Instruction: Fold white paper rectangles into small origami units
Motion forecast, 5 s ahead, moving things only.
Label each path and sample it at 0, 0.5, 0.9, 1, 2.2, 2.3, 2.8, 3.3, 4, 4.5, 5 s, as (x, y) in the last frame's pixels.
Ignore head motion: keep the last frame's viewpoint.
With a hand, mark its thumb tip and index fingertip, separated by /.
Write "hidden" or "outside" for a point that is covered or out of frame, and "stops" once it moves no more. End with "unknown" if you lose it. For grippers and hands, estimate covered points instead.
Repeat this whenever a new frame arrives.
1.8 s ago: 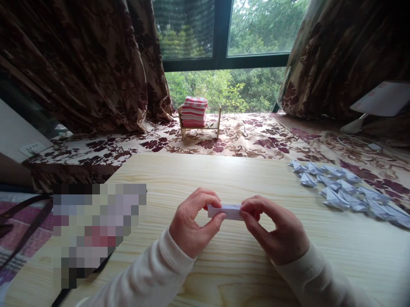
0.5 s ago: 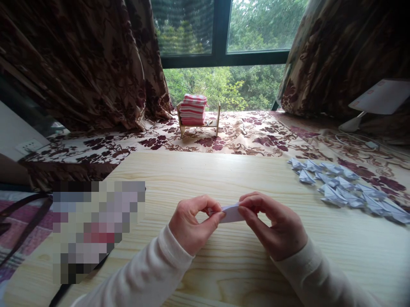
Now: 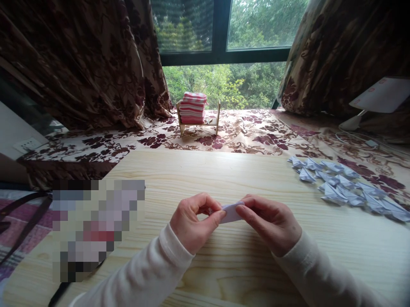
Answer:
white paper rectangle: (231, 213) (230, 219) (227, 209) (228, 210) (232, 213) (233, 210) (231, 213) (233, 227) (229, 218) (232, 230) (233, 234)
left hand: (226, 213)/(222, 216) (227, 217)/(226, 229) (226, 221)/(223, 231) (227, 220)/(223, 231) (224, 204)/(219, 228) (229, 210)/(221, 227) (231, 222)/(222, 234) (233, 212)/(230, 233) (234, 216)/(225, 222) (240, 227)/(228, 233) (241, 230)/(233, 238)
right hand: (237, 209)/(237, 217) (238, 210)/(239, 221) (230, 218)/(230, 221) (229, 218)/(230, 223) (240, 203)/(246, 218) (242, 202)/(246, 216) (236, 210)/(244, 225) (243, 217)/(231, 212) (242, 204)/(246, 225) (237, 214)/(235, 220) (233, 214)/(237, 226)

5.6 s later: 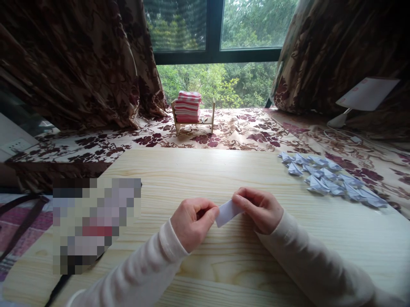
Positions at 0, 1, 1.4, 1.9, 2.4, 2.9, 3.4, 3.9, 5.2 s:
white paper rectangle: (228, 212) (221, 242) (240, 299) outside (240, 297) (236, 293) (234, 301) outside outside
left hand: (219, 210)/(219, 223) (211, 237)/(209, 255) (216, 297)/outside outside outside/(237, 297) outside/(229, 300) outside/(227, 302) outside outside
right hand: (231, 198)/(235, 207) (241, 217)/(243, 230) (249, 289)/(249, 298) outside/(244, 294) (254, 304)/(239, 281) outside/(245, 283) outside/(241, 291) outside/(250, 291) outside/(250, 299)

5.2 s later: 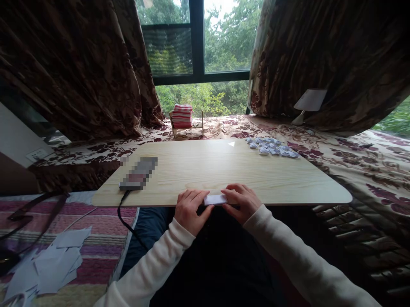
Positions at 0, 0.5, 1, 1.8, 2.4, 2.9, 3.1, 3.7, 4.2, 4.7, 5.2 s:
white paper rectangle: (216, 199) (214, 197) (207, 197) (207, 200) (207, 201) (206, 202) (206, 203) (207, 208) stops
left hand: (211, 204)/(211, 193) (209, 204)/(212, 190) (210, 201)/(203, 185) (212, 209)/(211, 199) (212, 210)/(211, 199) (211, 210)/(211, 202) (210, 210)/(211, 202) (201, 200)/(208, 202) (197, 195)/(206, 197) (195, 196)/(204, 196) (194, 196)/(203, 198)
right hand: (224, 205)/(220, 192) (223, 196)/(221, 197) (221, 200)/(217, 201) (219, 200)/(211, 190) (218, 200)/(209, 189) (219, 202)/(209, 192) (219, 202)/(208, 193) (217, 202)/(207, 195) (216, 203)/(205, 193) (215, 205)/(204, 195) (216, 205)/(203, 196)

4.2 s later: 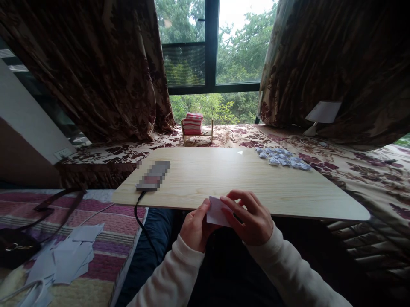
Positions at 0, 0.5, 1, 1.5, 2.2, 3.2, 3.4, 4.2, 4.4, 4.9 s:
white paper rectangle: (219, 212) (218, 213) (218, 214) (217, 215) (210, 211) (218, 157) (219, 172) stops
left hand: (211, 199)/(219, 202) (208, 200)/(217, 201) (207, 200)/(216, 202) (211, 201)/(218, 206) (204, 192)/(204, 192) (213, 151)/(212, 152) (216, 168)/(218, 163) (218, 179)/(220, 173) (219, 181)/(220, 175) (220, 184)/(222, 173)
right hand: (228, 208)/(220, 197) (228, 210)/(219, 199) (229, 210)/(218, 200) (228, 213)/(222, 214) (224, 234)/(222, 223) (221, 154)/(223, 159) (225, 162)/(223, 162) (226, 168)/(224, 168) (226, 169)/(224, 170) (227, 170)/(221, 168)

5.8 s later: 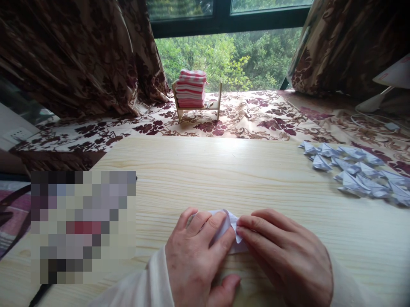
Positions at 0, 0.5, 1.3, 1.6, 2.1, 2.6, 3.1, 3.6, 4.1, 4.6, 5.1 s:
left hand: (236, 270)/(238, 234) (233, 262)/(235, 231) (230, 260)/(233, 234) (231, 259)/(234, 234) (231, 260)/(233, 234) (229, 260)/(234, 235) (230, 260)/(233, 235) (231, 254)/(239, 228) (231, 233)/(230, 206) (237, 247)/(239, 224) (238, 246)/(238, 221)
right hand: (249, 245)/(231, 232) (248, 244)/(234, 236) (247, 247)/(233, 239) (248, 246)/(237, 243) (249, 250)/(234, 241) (247, 250)/(233, 241) (248, 247)/(232, 242) (254, 260)/(232, 241) (258, 261)/(233, 244) (259, 256)/(234, 227) (261, 256)/(244, 238)

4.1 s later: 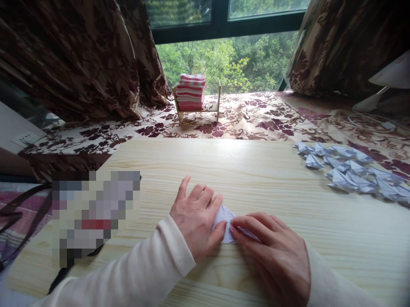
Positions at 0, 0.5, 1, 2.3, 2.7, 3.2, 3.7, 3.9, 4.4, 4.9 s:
white paper rectangle: (226, 223) (229, 227) (233, 227) (229, 243) (229, 244) (228, 245) (228, 247) (220, 248) (245, 228) (241, 220)
left hand: (227, 224)/(227, 200) (232, 236)/(234, 216) (233, 235)/(234, 213) (235, 271)/(229, 234) (233, 268)/(230, 233) (236, 271)/(229, 233) (231, 267)/(229, 233) (227, 219)/(227, 214) (242, 209)/(237, 227) (243, 206)/(227, 216)
right hand: (249, 246)/(229, 233) (251, 242)/(229, 219) (252, 242)/(239, 229) (258, 217)/(249, 212) (251, 215)/(251, 217) (263, 220)/(247, 213) (244, 227)/(246, 225) (242, 224)/(246, 226) (249, 202)/(258, 212) (247, 198)/(257, 216)

